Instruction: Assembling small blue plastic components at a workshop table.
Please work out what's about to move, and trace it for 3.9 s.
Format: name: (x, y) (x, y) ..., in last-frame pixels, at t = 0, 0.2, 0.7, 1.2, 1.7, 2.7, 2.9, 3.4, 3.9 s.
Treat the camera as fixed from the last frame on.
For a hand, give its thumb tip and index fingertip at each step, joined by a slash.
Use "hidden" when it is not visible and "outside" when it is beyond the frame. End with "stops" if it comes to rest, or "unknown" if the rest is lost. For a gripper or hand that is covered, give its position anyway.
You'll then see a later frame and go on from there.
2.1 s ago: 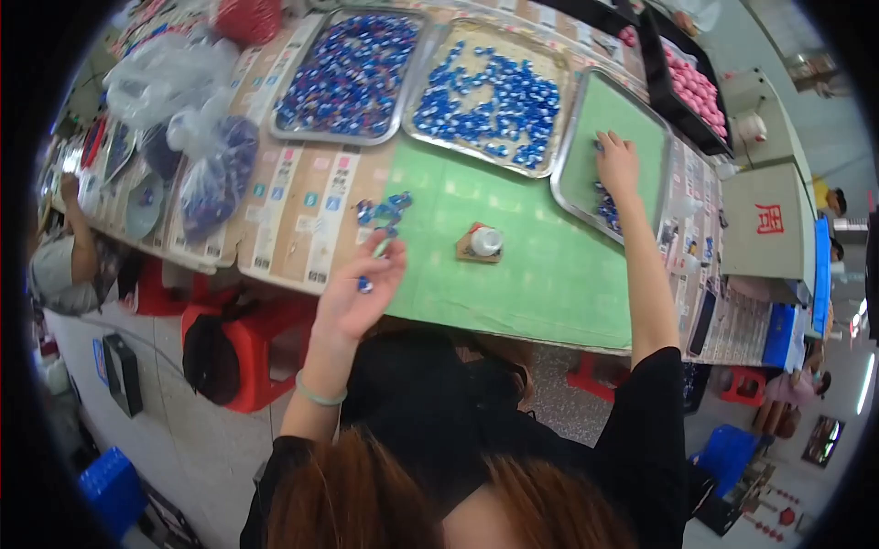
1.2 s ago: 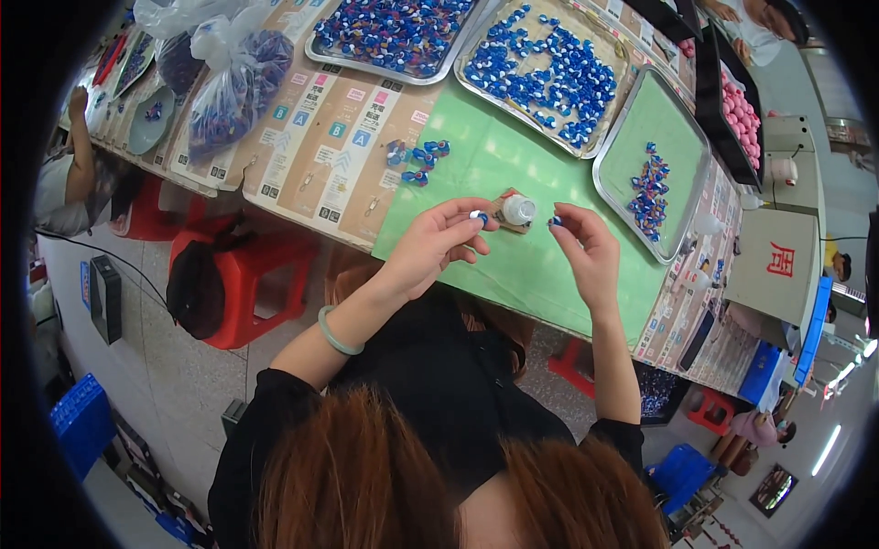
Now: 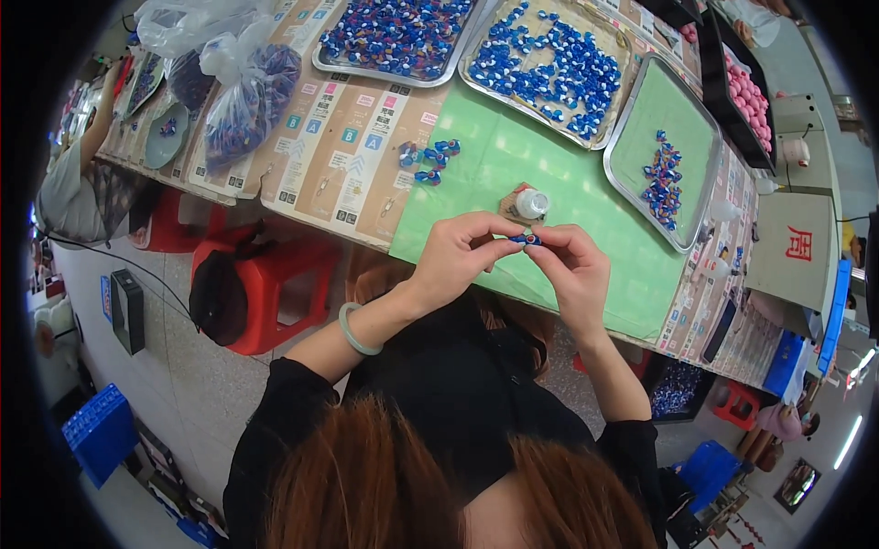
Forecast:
small blue and white plastic piece: (518, 239) (496, 262) hidden hidden hidden hidden hidden hidden hidden
small blue and brown plastic piece: (533, 239) (515, 262) hidden hidden hidden hidden hidden hidden hidden
left hand: (513, 245)/(521, 236) (499, 271)/(502, 260) (433, 209)/(432, 193) (400, 172)/(399, 157) (402, 171)/(403, 158) (403, 171)/(403, 166) (403, 177)/(403, 169) (397, 185)/(397, 173) (395, 184)/(390, 178)
right hand: (535, 248)/(536, 237) (520, 270)/(523, 262) (473, 317)/(467, 301) (453, 293)/(452, 275) (462, 297)/(463, 276) (530, 381)/(547, 363) (570, 368)/(589, 348) (630, 339)/(648, 320) (662, 346)/(682, 327)

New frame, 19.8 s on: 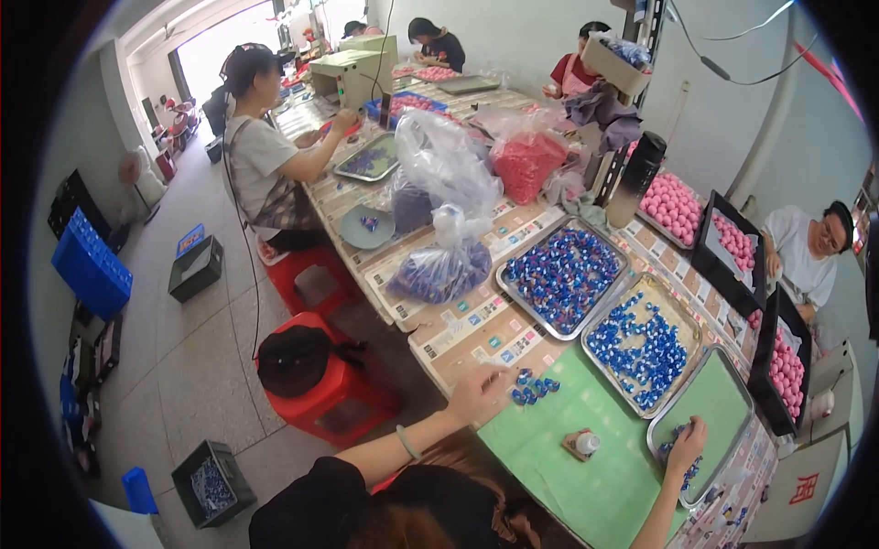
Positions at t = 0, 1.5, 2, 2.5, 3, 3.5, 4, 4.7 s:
small blue and white plastic piece: hidden (546, 430) (549, 433) (564, 443) (569, 456) (556, 458) (532, 403) (532, 403)
small blue and brown plastic piece: hidden (612, 463) (605, 442) (603, 448) (578, 462) (564, 466) (541, 407) (541, 407)
left hand: (501, 382)/(506, 373) (542, 428)/(553, 424) (544, 432)/(555, 426) (558, 441)/(567, 436) (563, 457)/(571, 450) (553, 459)/(558, 457) (577, 359)/(581, 347) (597, 258)/(618, 254)
right hand: (692, 425)/(694, 419) (620, 466)/(616, 452) (605, 446)/(611, 436) (601, 453)/(608, 441) (576, 465)/(582, 455) (564, 470)/(573, 458) (577, 482)/(588, 467) (506, 403)/(508, 359)

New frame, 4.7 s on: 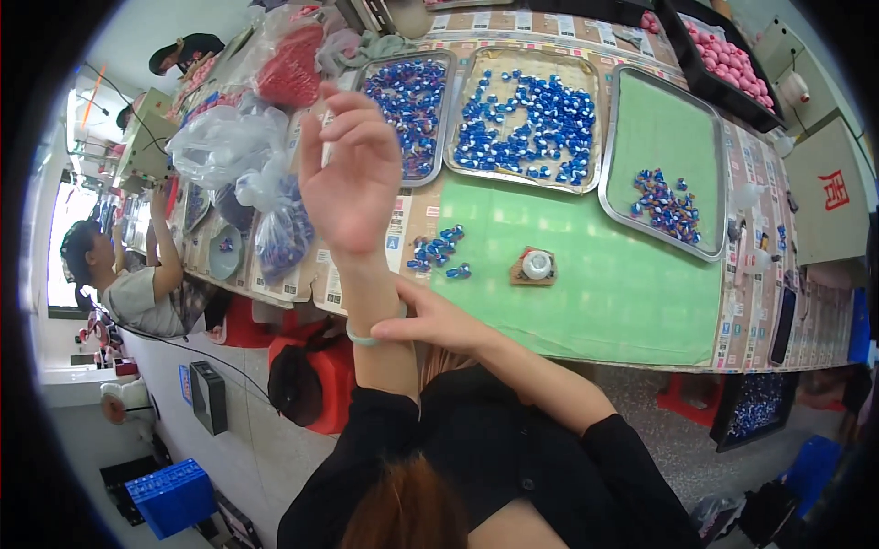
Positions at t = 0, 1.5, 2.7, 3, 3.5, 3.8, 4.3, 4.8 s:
handful of blue and white plastic pieces: hidden (496, 112) (491, 130) (487, 176) (481, 296) (471, 275) stops
left hand: (315, 113)/(330, 86) (475, 101)/(496, 101) (484, 106)/(501, 107) (487, 148)/(503, 145) (482, 270)/(496, 265) (473, 249)/(485, 243) (463, 246)/(485, 254) (463, 246)/(482, 243)
right hand: (379, 325)/(364, 270) (532, 354)/(522, 339) (636, 215)/(639, 205) (639, 209)/(641, 201) (646, 210)/(647, 196) (647, 205)/(650, 189) stops

